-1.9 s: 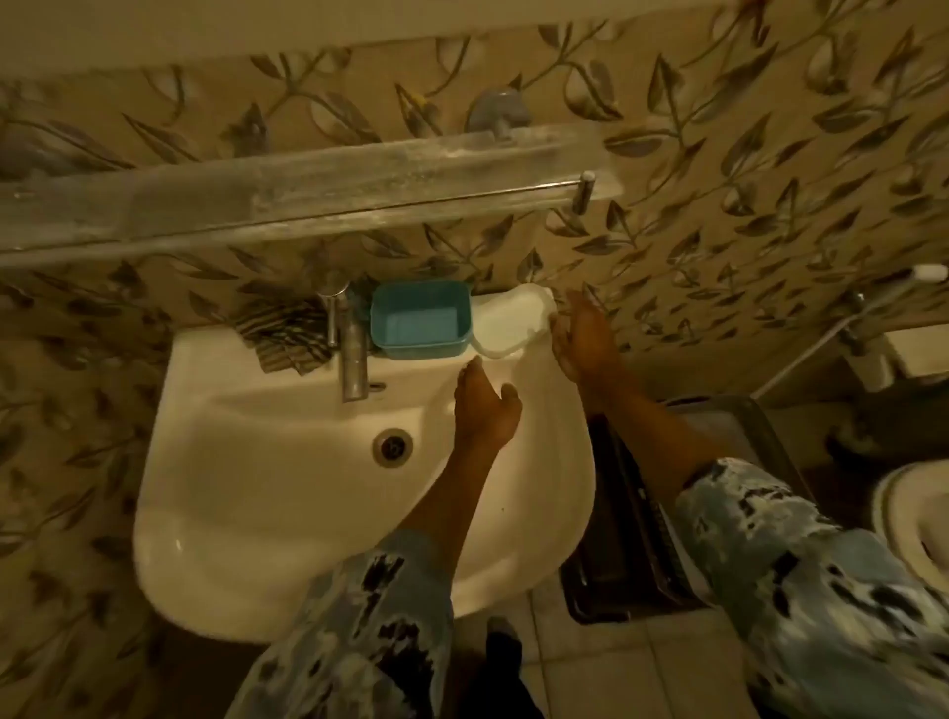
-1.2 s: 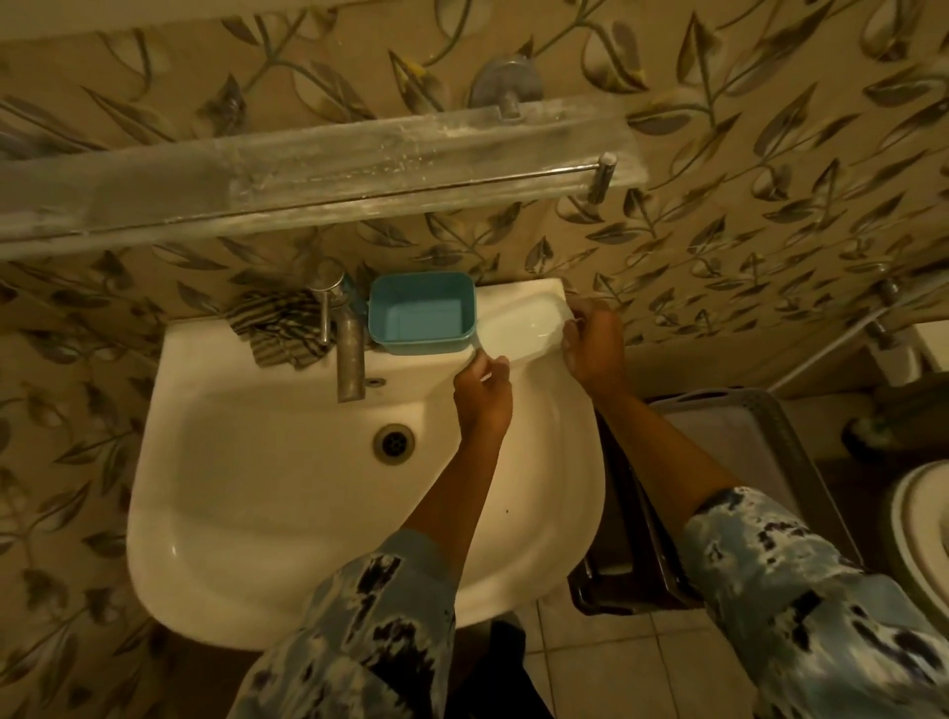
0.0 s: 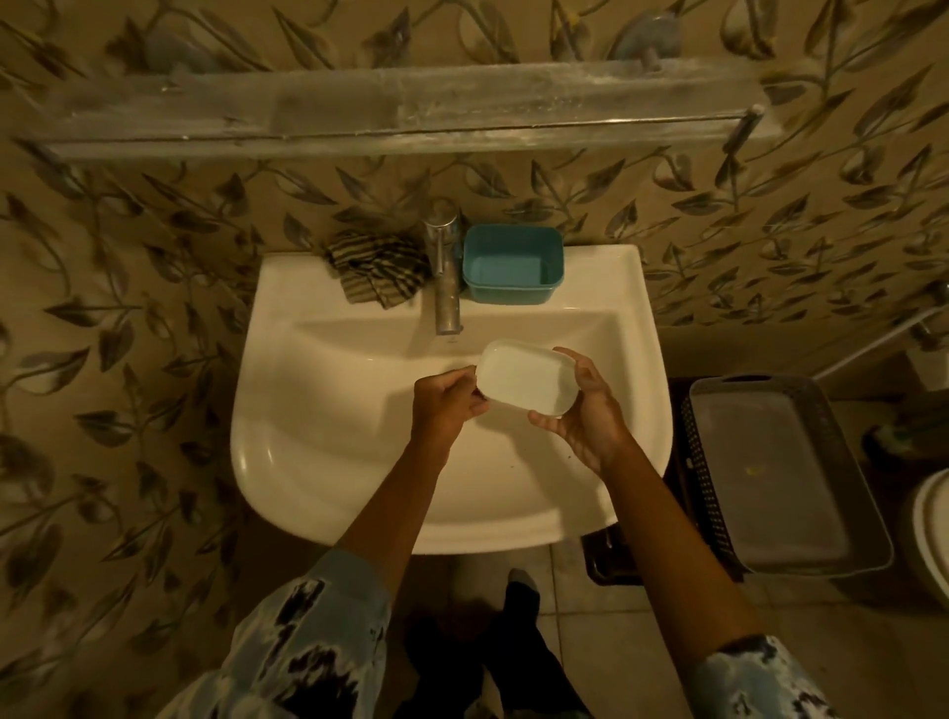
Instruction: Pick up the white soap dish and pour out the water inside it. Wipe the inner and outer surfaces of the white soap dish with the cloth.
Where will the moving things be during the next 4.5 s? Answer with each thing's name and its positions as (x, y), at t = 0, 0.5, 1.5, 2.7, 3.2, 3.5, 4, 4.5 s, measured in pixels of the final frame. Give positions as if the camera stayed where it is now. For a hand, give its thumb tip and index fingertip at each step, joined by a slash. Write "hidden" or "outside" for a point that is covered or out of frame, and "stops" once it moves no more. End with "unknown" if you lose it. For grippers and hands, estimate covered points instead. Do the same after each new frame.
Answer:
white soap dish: (526, 378) (531, 347) (517, 269) (517, 307) (514, 324) (516, 358) (522, 387) (514, 393)
striped cloth: (378, 267) (378, 267) (378, 267) (378, 267) (378, 267) (378, 267) (404, 262) (376, 279)
left hand: (473, 379)/(480, 372) (407, 386)/(410, 383) (381, 388)/(386, 387) (387, 397)/(392, 396) (380, 391)/(388, 386) (366, 366)/(376, 352) (406, 261)/(406, 233) (376, 263)/(363, 259)
right hand: (569, 363)/(550, 357) (570, 326)/(557, 315) (562, 252)/(538, 228) (553, 298)/(533, 283) (535, 318)/(517, 300) (532, 354)/(519, 340) (560, 370)/(543, 359) (551, 393)/(509, 378)

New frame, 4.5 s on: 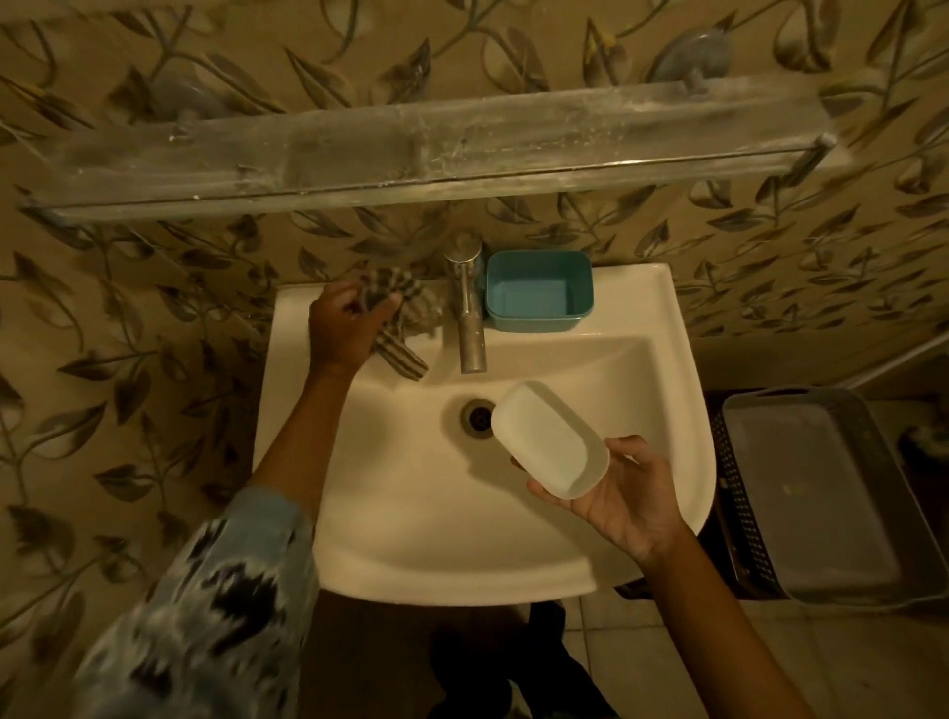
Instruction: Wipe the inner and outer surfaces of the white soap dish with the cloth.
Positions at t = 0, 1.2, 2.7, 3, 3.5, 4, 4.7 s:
white soap dish: (549, 439) (539, 470) (552, 459) (565, 457) (558, 457) (552, 509) (553, 467)
striped cloth: (396, 314) (575, 526) (536, 564) (524, 497) (550, 576) (507, 489) (538, 571)
left hand: (396, 299)/(382, 294) (541, 554)/(583, 517) (548, 515)/(570, 506) (525, 453)/(550, 457) (563, 533)/(588, 508) (468, 518)/(521, 490) (547, 522)/(569, 514)
right hand: (589, 439)/(540, 419) (566, 448)/(522, 466) (573, 455)/(559, 412) (569, 458)/(560, 412) (580, 448)/(564, 410) (557, 470)/(532, 438) (576, 464)/(557, 421)

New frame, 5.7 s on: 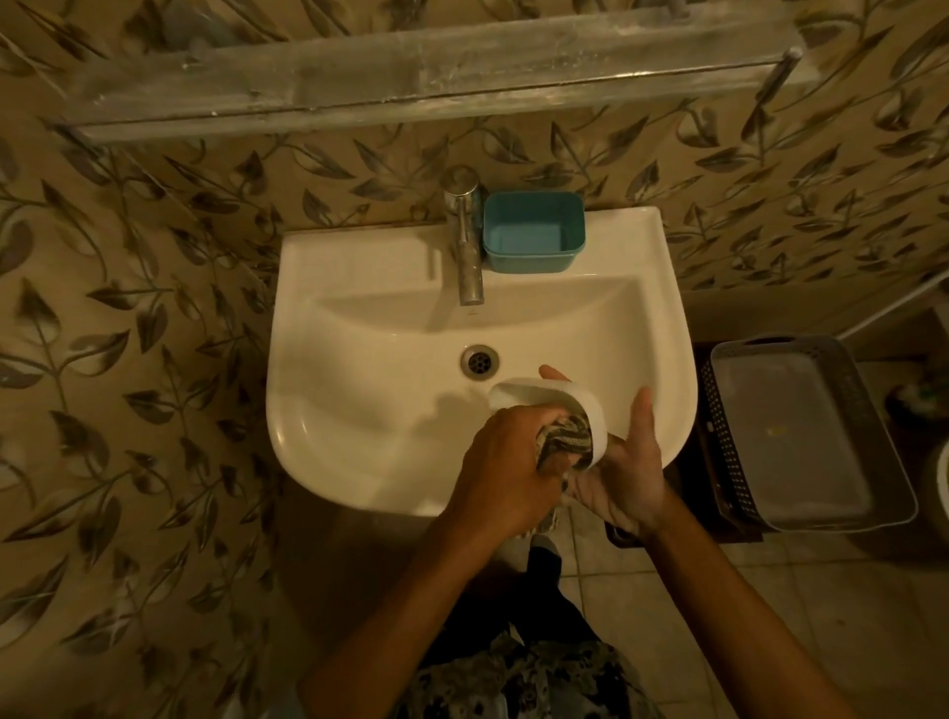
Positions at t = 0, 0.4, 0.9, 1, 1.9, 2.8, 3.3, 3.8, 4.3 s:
white soap dish: (553, 408) (536, 411) (550, 360) (551, 362) (557, 413) (560, 426) (542, 437) (574, 392) (578, 398)
striped cloth: (564, 445) (570, 457) (563, 421) (559, 472) (543, 363) (550, 405) (525, 521) (455, 415) (525, 472)
left hand: (570, 447)/(575, 411) (546, 484)/(573, 471) (564, 421)/(578, 396) (565, 404)/(588, 401) (529, 384)/(529, 346) (531, 445)/(549, 404) (539, 492)/(583, 494) (440, 392)/(455, 369) (511, 461)/(523, 411)
right hand: (595, 385)/(526, 380) (548, 417)/(516, 415) (576, 341)/(533, 344) (579, 344)/(539, 340) (578, 380)/(526, 377) (579, 401)/(548, 380) (563, 414)/(544, 375) (568, 364)/(556, 361) (591, 360)/(579, 352)

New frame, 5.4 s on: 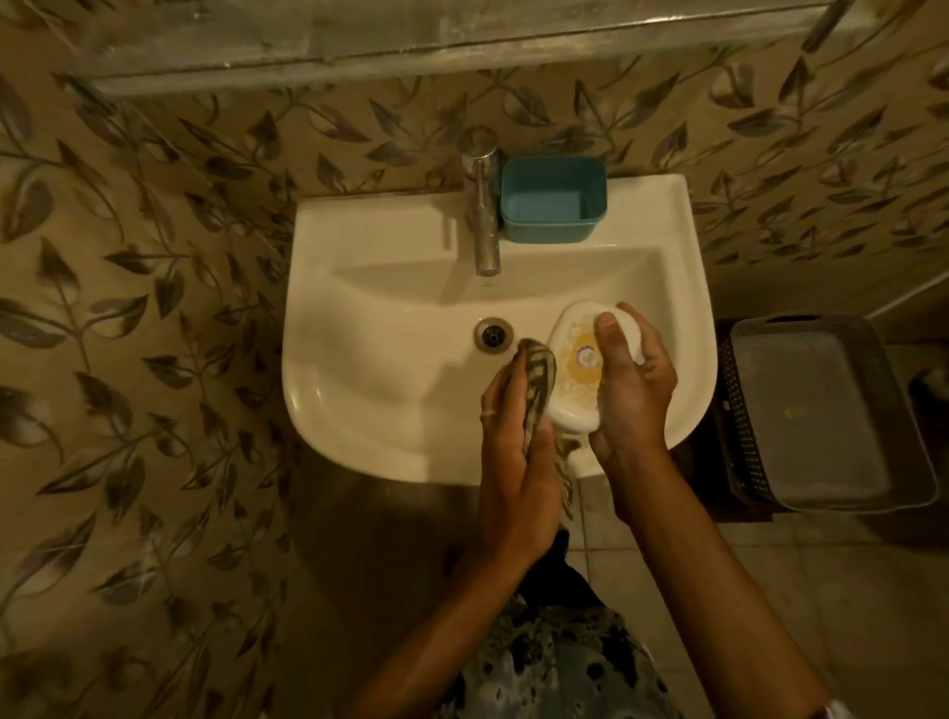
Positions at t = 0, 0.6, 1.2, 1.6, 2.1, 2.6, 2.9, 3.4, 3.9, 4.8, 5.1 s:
white soap dish: (587, 365) (545, 407) (527, 408) (546, 396) (565, 377) (590, 371) (576, 424) (571, 413) (579, 368) (540, 351) (590, 351)
striped cloth: (540, 400) (488, 350) (474, 360) (484, 379) (493, 392) (515, 390) (527, 360) (502, 410) (508, 453) (469, 371) (501, 436)
left hand: (544, 412)/(531, 352) (486, 352)/(483, 318) (477, 369)/(474, 326) (486, 371)/(489, 325) (490, 376)/(490, 326) (512, 391)/(515, 330) (522, 375)/(540, 316) (508, 398)/(505, 345) (501, 423)/(513, 383) (511, 354)/(468, 320) (465, 396)/(470, 367)
right hand: (602, 321)/(614, 304) (558, 370)/(557, 348) (533, 384)/(531, 353) (554, 372)/(559, 349) (578, 348)/(577, 323) (600, 338)/(599, 317) (567, 389)/(555, 366) (565, 376)/(559, 358) (592, 336)/(598, 323) (570, 345)/(540, 331) (610, 331)/(596, 312)

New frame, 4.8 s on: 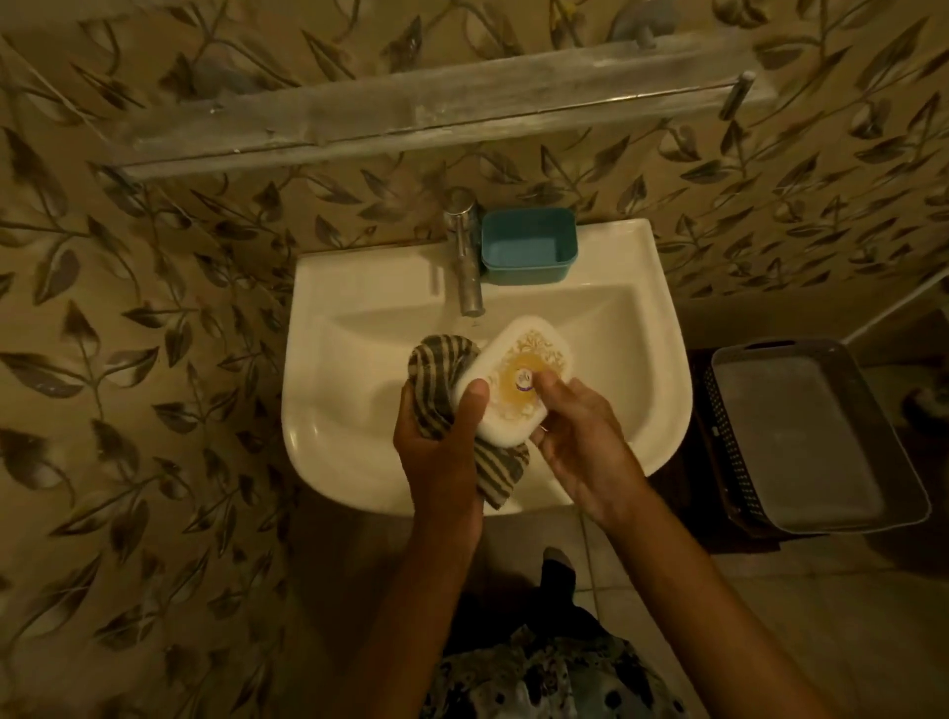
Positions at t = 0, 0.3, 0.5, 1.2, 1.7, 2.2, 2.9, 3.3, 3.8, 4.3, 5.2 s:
white soap dish: (516, 381) (566, 381) (578, 377) (569, 408) (557, 443) (563, 446) (579, 473) (563, 446) (563, 485) (596, 381) (572, 372)
striped cloth: (449, 400) (483, 461) (458, 432) (553, 347) (542, 356) (536, 378) (539, 441) (508, 439) (547, 423) (553, 488) (582, 426)
left hand: (485, 383)/(448, 356) (449, 426)/(452, 398) (453, 420)/(436, 377) (564, 390)/(553, 314) (540, 381)/(537, 322) (539, 412)/(546, 345) (522, 462)/(528, 400) (497, 437)/(514, 378) (532, 422)/(573, 393) (512, 457)/(521, 419) (585, 473)/(616, 418)
right hand: (541, 374)/(517, 363) (581, 361)/(569, 344) (600, 349)/(591, 324) (559, 362)/(530, 354) (554, 382)/(519, 376) (541, 395)/(515, 381) (550, 492)/(499, 365) (546, 449)/(536, 325) (541, 497)/(511, 372) (590, 365)/(581, 342) (614, 358)/(542, 366)

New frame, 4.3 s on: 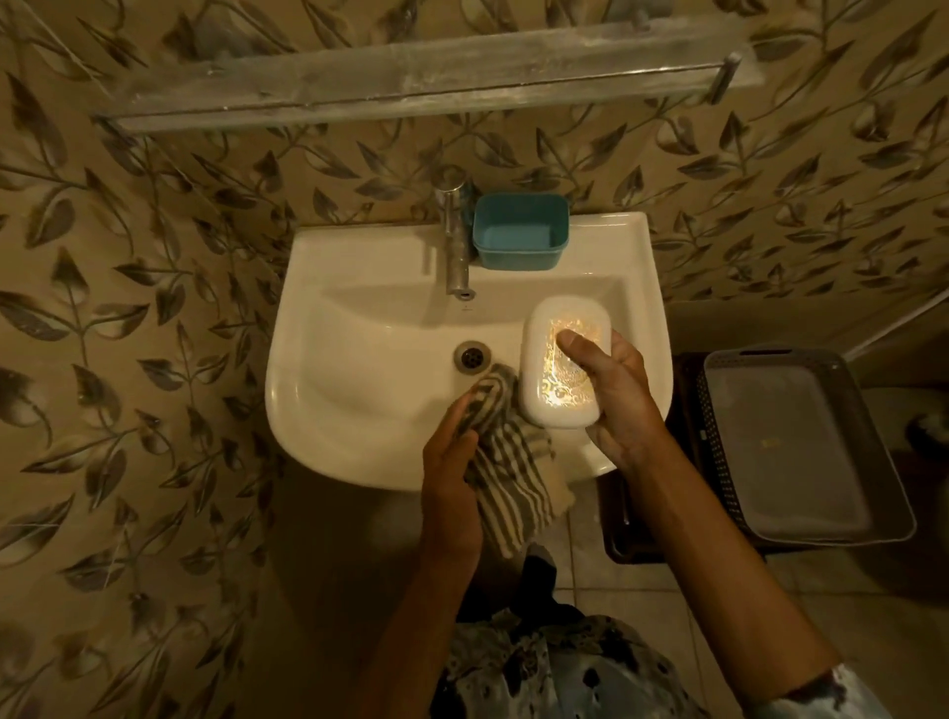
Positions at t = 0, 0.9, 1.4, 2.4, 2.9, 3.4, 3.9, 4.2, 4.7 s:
white soap dish: (565, 360) (541, 349) (557, 362) (554, 334) (550, 306) (542, 205) (552, 266) (578, 280) (561, 297)
striped cloth: (510, 460) (541, 399) (534, 341) (530, 332) (539, 237) (578, 252) (476, 307) (385, 309) (405, 234)
left hand: (473, 428)/(484, 390) (540, 445)/(575, 393) (532, 371)/(546, 308) (524, 362)/(543, 306) (530, 262)/(549, 211) (574, 288)/(606, 229) (445, 259)/(455, 235) (360, 281)/(378, 284) (380, 203)/(401, 214)
right hand: (558, 342)/(554, 322) (583, 337)/(512, 341) (580, 331)/(528, 318) (577, 307)/(520, 302) (561, 267)/(516, 253) (588, 211)/(525, 215) (588, 245)/(542, 230) (615, 256)/(570, 247) (590, 259)/(559, 266)

